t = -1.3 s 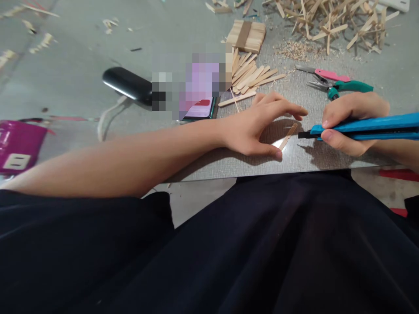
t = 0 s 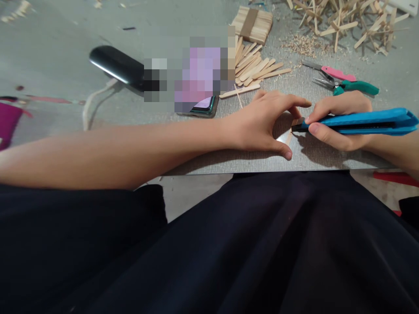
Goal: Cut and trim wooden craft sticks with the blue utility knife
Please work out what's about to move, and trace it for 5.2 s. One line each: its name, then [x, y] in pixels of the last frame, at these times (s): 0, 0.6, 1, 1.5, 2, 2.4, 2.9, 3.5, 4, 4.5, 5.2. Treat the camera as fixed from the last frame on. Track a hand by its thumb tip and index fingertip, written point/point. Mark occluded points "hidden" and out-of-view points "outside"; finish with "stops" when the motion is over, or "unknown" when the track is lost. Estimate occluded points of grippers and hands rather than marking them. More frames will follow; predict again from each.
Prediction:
blue utility knife: [359, 123] [356, 116] [375, 126] [401, 133] [328, 118] [297, 124] stops
wooden craft stick: [291, 133] [292, 134] [292, 121] [296, 104] [284, 87] [284, 83] [282, 75] [285, 78] [287, 84] [286, 87] [286, 96]
green-handled pliers: [346, 87] [346, 87] [346, 87] [346, 87] [346, 87] [346, 87] [350, 79] [338, 89] [336, 95] [336, 96] [336, 106]
left hand: [293, 161]/[309, 111] [294, 161]/[308, 107] [299, 139]/[298, 89] [301, 117]/[291, 131] [299, 94]/[290, 116] [294, 89]/[291, 112] [292, 83]/[289, 108] [295, 88]/[293, 113] [297, 92]/[294, 114] [297, 96]/[292, 110] [290, 117]/[290, 91]
right hand: [308, 130]/[309, 133] [304, 127]/[308, 130] [319, 120]/[318, 118] [327, 125]/[333, 117] [309, 108]/[295, 105] [319, 101]/[323, 83] [341, 88]/[344, 90] [318, 105]/[320, 96] [315, 112]/[320, 106] [315, 112]/[324, 109] [321, 121]/[328, 119]

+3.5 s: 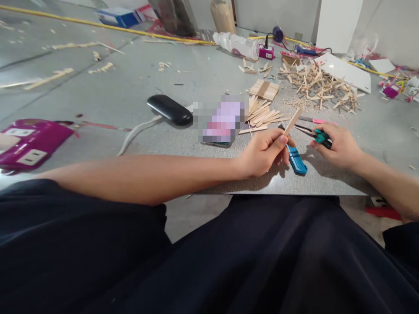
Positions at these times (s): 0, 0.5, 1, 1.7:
wooden craft stick: [288, 128] [289, 131] [288, 132] [287, 138]
green-handled pliers: [321, 137] [320, 141] [320, 142] [321, 147]
left hand: [296, 136]/[292, 149] [296, 137]/[293, 150] [296, 138]/[291, 147] [290, 151]/[290, 134]
right hand: [310, 144]/[311, 137] [308, 148]/[311, 144] [308, 148]/[314, 147] [313, 155]/[318, 154]

